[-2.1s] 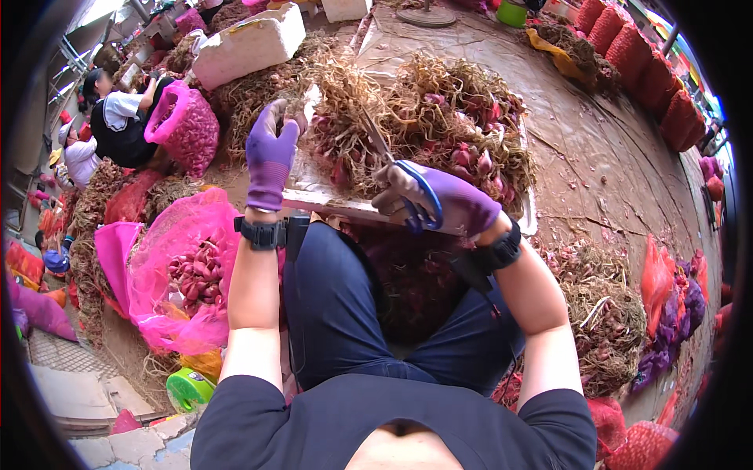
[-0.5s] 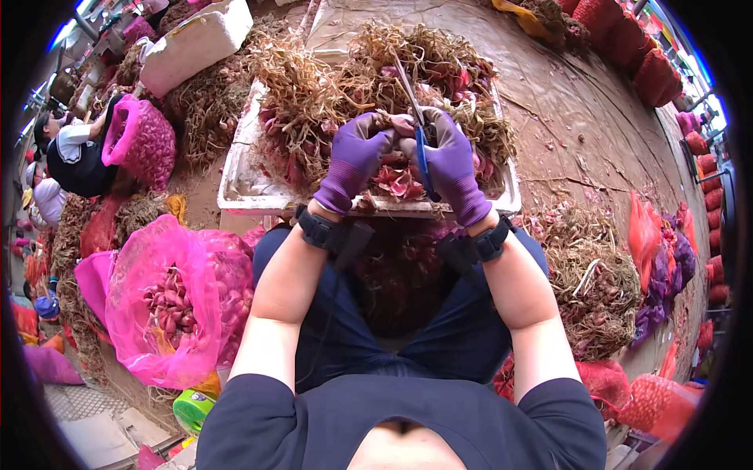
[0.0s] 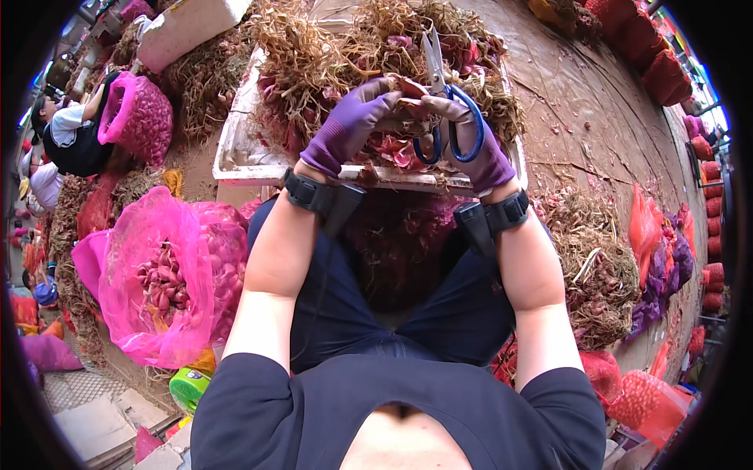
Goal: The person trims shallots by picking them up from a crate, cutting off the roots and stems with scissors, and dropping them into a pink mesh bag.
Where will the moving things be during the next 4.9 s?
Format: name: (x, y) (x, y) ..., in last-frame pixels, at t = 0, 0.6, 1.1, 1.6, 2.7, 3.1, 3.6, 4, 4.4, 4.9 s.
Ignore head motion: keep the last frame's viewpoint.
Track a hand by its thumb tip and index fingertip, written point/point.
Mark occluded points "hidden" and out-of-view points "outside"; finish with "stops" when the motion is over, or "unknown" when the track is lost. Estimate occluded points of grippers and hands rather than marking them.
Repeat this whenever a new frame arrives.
blue-handled scissors: (441, 92) (439, 88) (455, 88) (452, 85) (447, 93) (446, 91) (451, 92) (445, 81) (460, 75) (507, 73)
red shallot: (408, 89) (421, 101) (437, 90) (437, 96) (408, 99) (410, 101) (405, 96) (411, 100) (428, 96) (474, 73)
left hand: (396, 90)/(411, 90) (394, 92)/(409, 86) (382, 75)/(402, 69) (413, 99)/(422, 94) (399, 101)/(406, 86) (402, 104)/(405, 92) (389, 86)/(398, 85) (397, 93)/(417, 93) (409, 98)/(425, 91) (436, 157)/(445, 159)
right hand: (431, 97)/(415, 93) (437, 84)/(422, 104) (455, 79)/(429, 90) (449, 82)/(433, 103) (412, 102)/(428, 90) (416, 97)/(426, 90) (422, 99)/(435, 82) (426, 100)/(422, 82) (441, 91)/(430, 85) (477, 91)/(476, 67)

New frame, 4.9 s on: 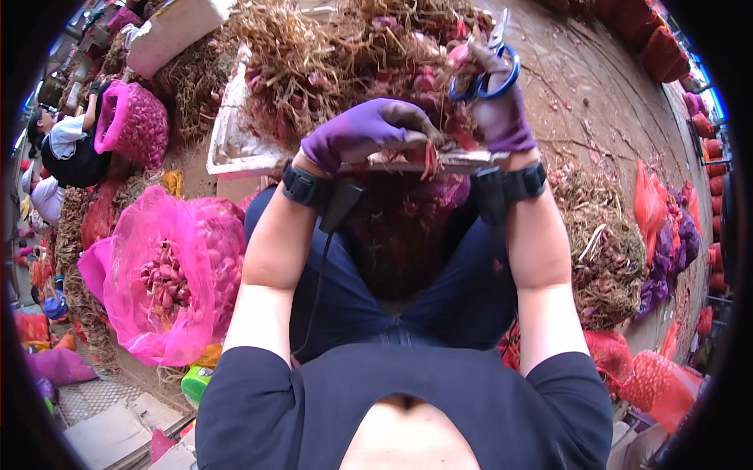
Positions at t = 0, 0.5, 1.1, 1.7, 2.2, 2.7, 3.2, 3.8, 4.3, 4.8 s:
blue-handled scissors: (493, 52) (412, 72) (447, 60) (425, 75) (425, 75) (380, 123) (395, 105) (451, 63) (464, 65) (470, 59)
red shallot: (460, 54) (403, 81) (398, 74) (360, 64) (331, 59) (333, 58) (354, 67) (401, 75) (394, 76) (396, 70)
left hand: (426, 140)/(436, 142) (401, 81)/(407, 78) (394, 85)/(401, 66) (387, 71)/(388, 60) (317, 51)/(333, 61) (330, 48)/(340, 60) (353, 58)/(359, 62) (398, 88)/(403, 60) (400, 82)/(395, 46) (390, 77)/(395, 49)
right hand: (464, 72)/(461, 48) (407, 95)/(406, 69) (422, 83)/(429, 57) (409, 93)/(413, 70) (399, 85)/(414, 84) (359, 132)/(377, 149) (380, 101)/(384, 127) (421, 76)/(436, 50) (428, 77)/(439, 60) (437, 69)/(444, 53)

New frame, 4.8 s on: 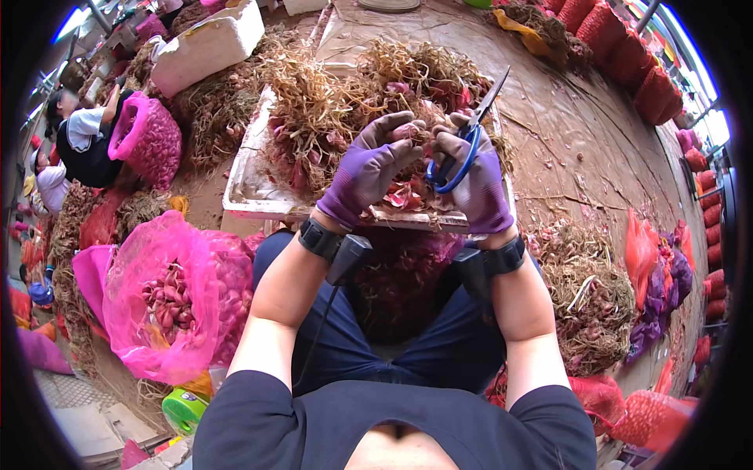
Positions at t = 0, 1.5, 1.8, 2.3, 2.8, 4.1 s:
blue-handled scissors: (473, 125) (451, 134) (441, 140) (444, 139) stops
red shallot: (407, 132) (414, 143) (419, 149) (417, 146) stops
left hand: (401, 138)/(408, 112) (414, 153)/(415, 126) (407, 152)/(411, 134) (410, 153)/(415, 135) (401, 144)/(402, 134) (392, 140)/(395, 134)
right hand: (444, 134)/(450, 117) (425, 146)/(430, 133) (420, 155)/(425, 136) (427, 152)/(432, 133) stops

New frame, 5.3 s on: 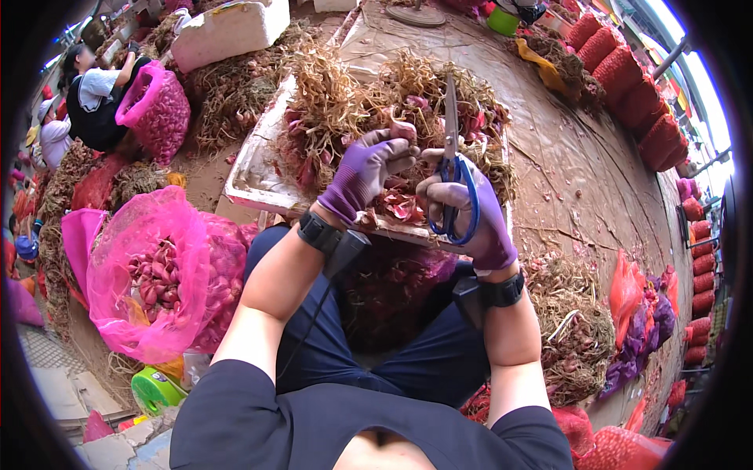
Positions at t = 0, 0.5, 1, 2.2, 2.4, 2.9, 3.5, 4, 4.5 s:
blue-handled scissors: (451, 159) (436, 160) (429, 164) (472, 151) (469, 153) (469, 159) (462, 159) (451, 157) (441, 158)
red shallot: (402, 130) (389, 116) (375, 119) (430, 171) (429, 171) (436, 175) (436, 160) (430, 158) (426, 161)
left hand: (402, 142)/(413, 135) (387, 124)/(390, 121) (381, 125)/(388, 124) (422, 179)/(426, 181) (420, 180)/(426, 182) (428, 172)/(436, 172) (427, 161)/(433, 157) (418, 157)/(431, 157) (426, 166)/(434, 170)
right hand: (437, 184)/(434, 155) (419, 183)/(441, 162) (418, 186)/(433, 172) (457, 159)/(465, 146) (445, 163)/(450, 147) (447, 163)/(455, 146) (442, 160)/(454, 144) (429, 171)/(442, 152) (425, 174)/(442, 148)

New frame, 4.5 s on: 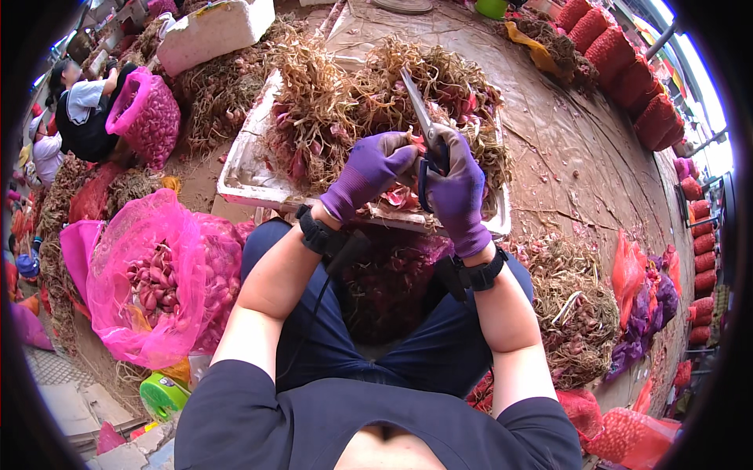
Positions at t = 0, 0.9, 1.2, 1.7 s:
blue-handled scissors: (431, 141) (454, 140) (458, 136) (444, 136)
red shallot: (415, 145) (404, 144) (374, 127) (413, 150)
left hand: (416, 149)/(424, 153) (402, 143)/(398, 148) (394, 127)/(396, 136) (421, 163)/(416, 145)
right hand: (415, 158)/(430, 130) (426, 147)/(434, 127) (436, 144)/(435, 128) (421, 150)/(437, 130)

